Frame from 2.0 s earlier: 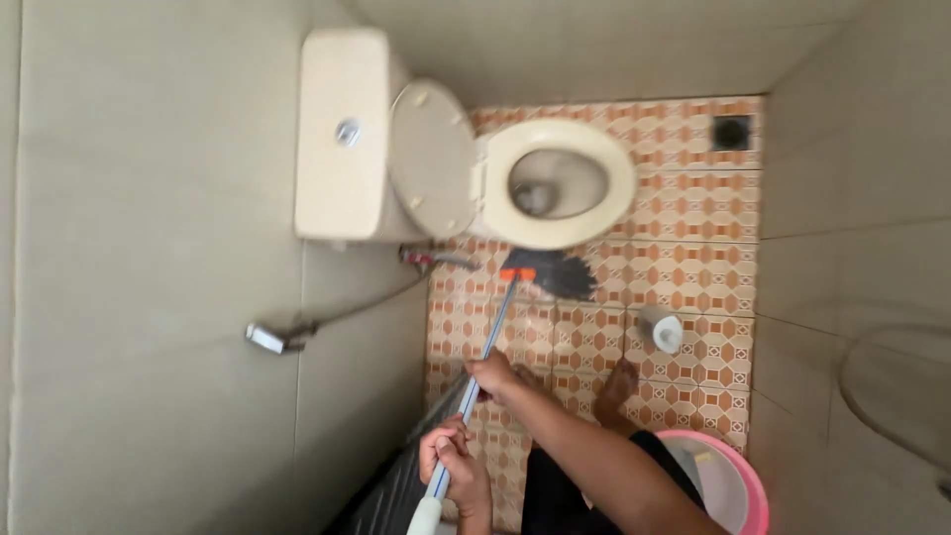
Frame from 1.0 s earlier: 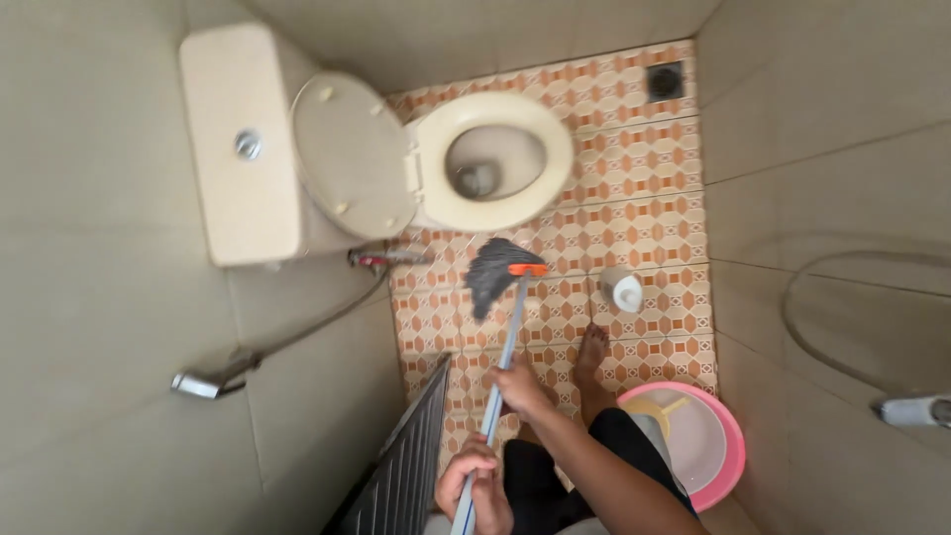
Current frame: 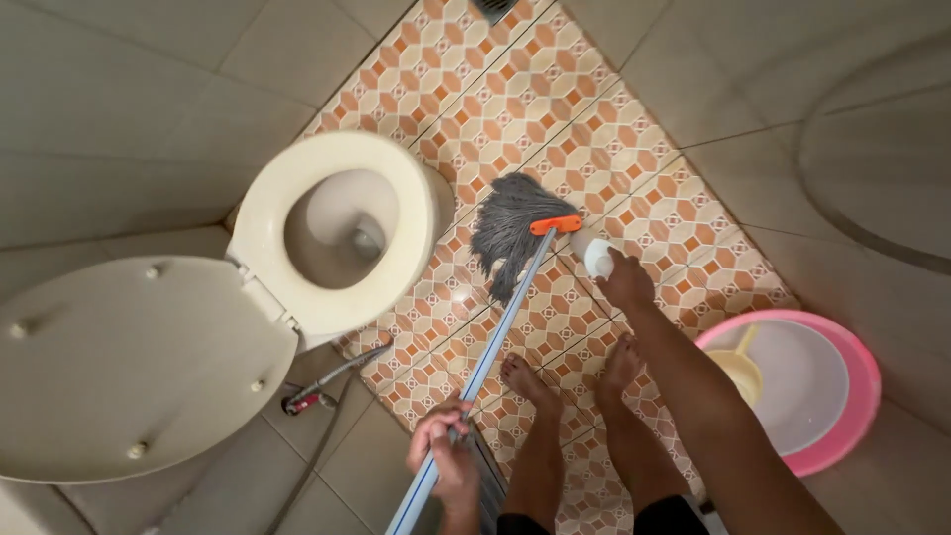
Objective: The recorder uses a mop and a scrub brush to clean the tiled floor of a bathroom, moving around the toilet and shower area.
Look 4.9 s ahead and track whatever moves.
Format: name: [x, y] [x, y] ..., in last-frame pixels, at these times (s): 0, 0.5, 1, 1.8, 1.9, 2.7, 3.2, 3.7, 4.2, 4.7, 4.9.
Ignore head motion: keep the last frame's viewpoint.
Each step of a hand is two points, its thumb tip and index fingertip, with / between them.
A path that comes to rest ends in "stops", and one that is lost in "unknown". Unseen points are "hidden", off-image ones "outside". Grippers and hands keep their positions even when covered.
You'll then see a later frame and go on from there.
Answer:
string mop with blue handle: [495, 342] [470, 369] [439, 428] [403, 465] [400, 468] outside outside outside outside outside outside
white toilet brush in holder: [594, 254] [598, 258] [545, 271] [400, 323] [397, 325] [388, 330] stops
left hand: [440, 425]/[456, 417] [413, 483]/[431, 473] [407, 520]/[425, 509] [383, 500]/[392, 492] [383, 503]/[391, 495] outside outside outside outside outside outside
right hand: [596, 279]/[612, 248] [598, 270]/[609, 255] [542, 292]/[547, 278] [392, 341]/[395, 338] [388, 344]/[390, 341] outside outside outside outside outside outside

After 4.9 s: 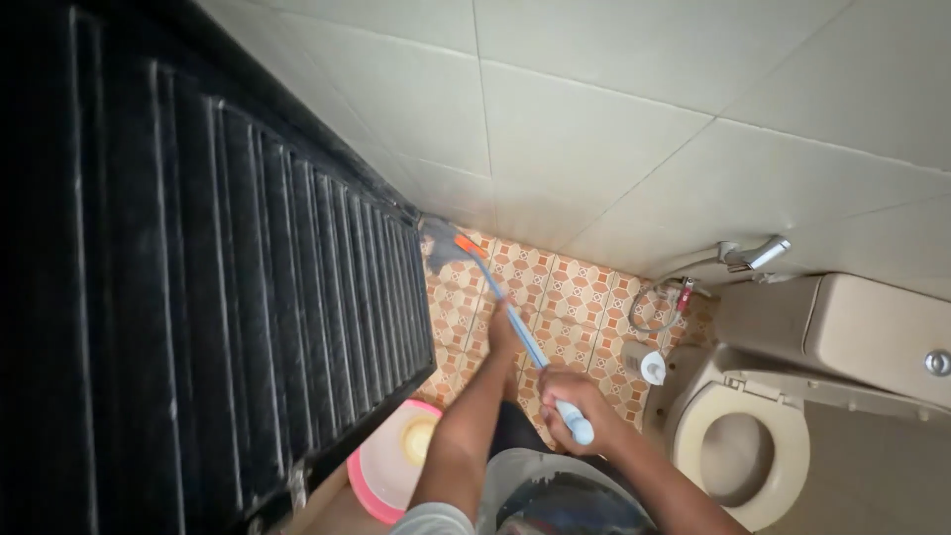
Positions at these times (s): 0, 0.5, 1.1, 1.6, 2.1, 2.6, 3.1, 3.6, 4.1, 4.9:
string mop with blue handle: [514, 317] [580, 314] [446, 276] [568, 309] [603, 326] [478, 296] [615, 363] [485, 329] [539, 354] [462, 348]
left hand: [517, 308]/[516, 302] [593, 322]/[595, 319] [451, 272]/[452, 276] [570, 311]/[572, 312] [606, 324]/[607, 325] [482, 297]/[484, 296] [623, 367]/[620, 364] [488, 327]/[492, 328] [549, 349]/[545, 344] [472, 345]/[469, 343]
right hand: [546, 410]/[558, 409] [554, 383]/[557, 380] [464, 352]/[468, 346] [585, 397]/[587, 389] [596, 406]/[609, 400] [504, 370]/[513, 360] [607, 446]/[617, 439] [500, 420]/[507, 408] [566, 452]/[572, 441] [500, 440]/[506, 428]

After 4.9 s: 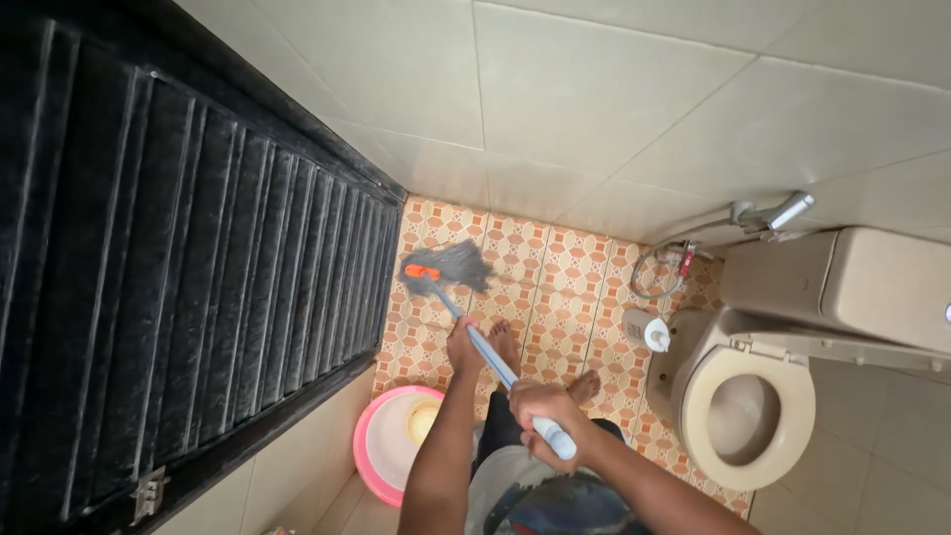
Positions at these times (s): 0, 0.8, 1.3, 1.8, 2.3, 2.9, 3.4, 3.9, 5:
string mop with blue handle: [475, 336] [587, 399] [511, 375] [546, 403] [454, 383] [558, 413] [417, 414] [388, 323] [458, 338]
left hand: [481, 328]/[478, 326] [582, 371]/[582, 367] [526, 354]/[519, 345] [560, 381]/[562, 391] [468, 368]/[468, 366] [575, 394]/[574, 392] [440, 386]/[440, 384] [413, 296]/[412, 293] [476, 309]/[474, 307]
right hand: [533, 439]/[538, 427] [627, 531]/[643, 528] [547, 487]/[558, 485] [540, 517]/[547, 514] [492, 499]/[500, 495] [546, 520]/[559, 519] outside/[443, 522] [380, 456]/[378, 447] [450, 459]/[451, 452]

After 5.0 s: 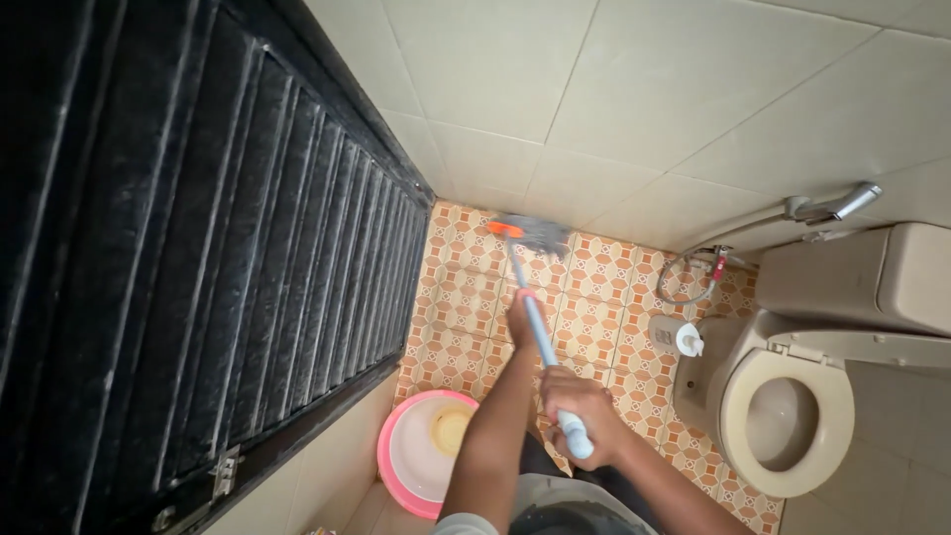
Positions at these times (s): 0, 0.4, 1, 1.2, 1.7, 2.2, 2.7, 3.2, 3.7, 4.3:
string mop with blue handle: [535, 320] [538, 320] [678, 368] [646, 381] [638, 405] [738, 462] [749, 489] [568, 360] [653, 430] [562, 418]
left hand: [536, 299]/[534, 296] [539, 307]/[535, 303] [673, 375]/[671, 363] [637, 378]/[629, 371] [616, 385]/[606, 384] [697, 441]/[694, 437] [708, 458]/[704, 460] [545, 349]/[546, 351] [646, 418]/[640, 412] [547, 387]/[545, 390]
right hand: [558, 428]/[561, 419] [588, 434]/[586, 426] [702, 478]/[715, 477] [688, 483]/[710, 484] [677, 526]/[696, 530] outside outside [651, 472]/[665, 471] [683, 527]/[699, 527] outside

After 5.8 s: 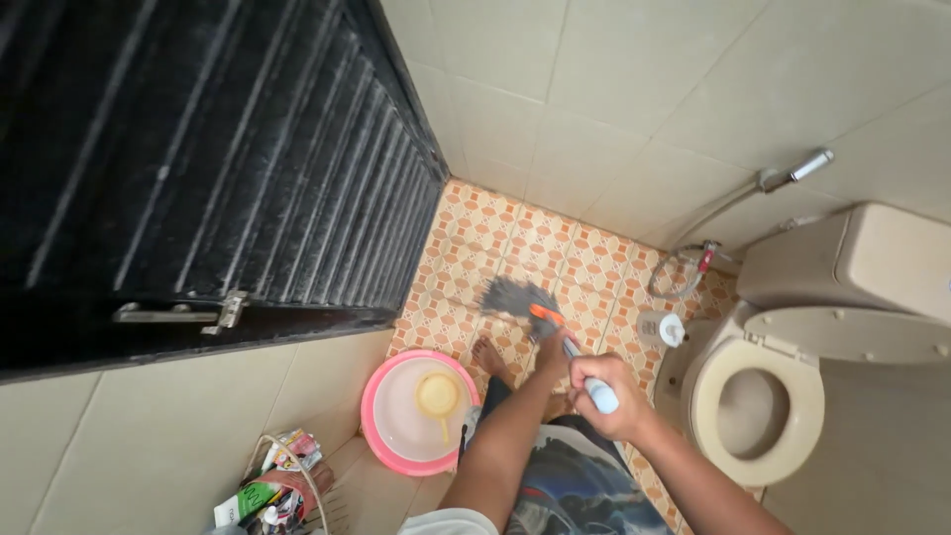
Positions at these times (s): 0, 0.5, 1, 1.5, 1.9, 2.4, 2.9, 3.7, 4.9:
string mop with blue handle: [566, 343] [448, 368] [439, 375] [457, 375] [512, 393] [557, 364] [555, 291] [627, 289] [564, 486]
black slatted door: [253, 171] [253, 171] [261, 130] [305, 144] [383, 166] [512, 74] outside [600, 247] [600, 247]
left hand: [581, 354]/[575, 343] [437, 366]/[429, 356] [418, 368]/[421, 370] [438, 367]/[441, 372] [513, 391]/[511, 397] [576, 371]/[570, 371] [564, 271]/[571, 251] [595, 273]/[603, 270] [535, 450]/[538, 450]
right hand: [573, 392]/[586, 391] [364, 404]/[356, 386] [189, 353]/[194, 327] [283, 354]/[288, 339] [464, 327]/[464, 309] [639, 234]/[641, 211] [628, 236]/[640, 220] [640, 209]/[638, 228] [565, 525]/[554, 522]

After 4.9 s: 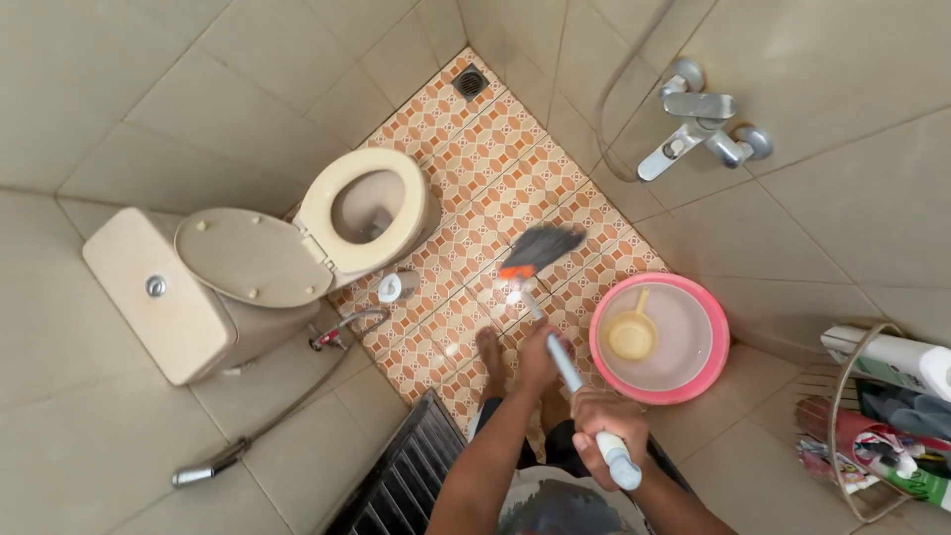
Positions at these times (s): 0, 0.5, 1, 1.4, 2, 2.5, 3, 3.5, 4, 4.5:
string mop with blue handle: [556, 348] [536, 313] [486, 318] [530, 299] [491, 311] [624, 311] [554, 279] [584, 312] [571, 405] [595, 439]
left hand: [563, 338]/[561, 334] [541, 289]/[541, 285] [492, 304]/[500, 310] [536, 280]/[541, 284] [495, 304]/[501, 312] [623, 304]/[622, 311] [551, 262]/[553, 267] [585, 288]/[582, 297] [575, 378]/[573, 390] [583, 372]/[589, 387]
right hand: [579, 432]/[589, 439] [520, 387]/[532, 394] [467, 400]/[484, 401] [500, 371]/[517, 380] [485, 387]/[501, 386] [573, 377]/[589, 387] [537, 352]/[555, 362] [560, 389]/[573, 396] [556, 488]/[572, 495] outside

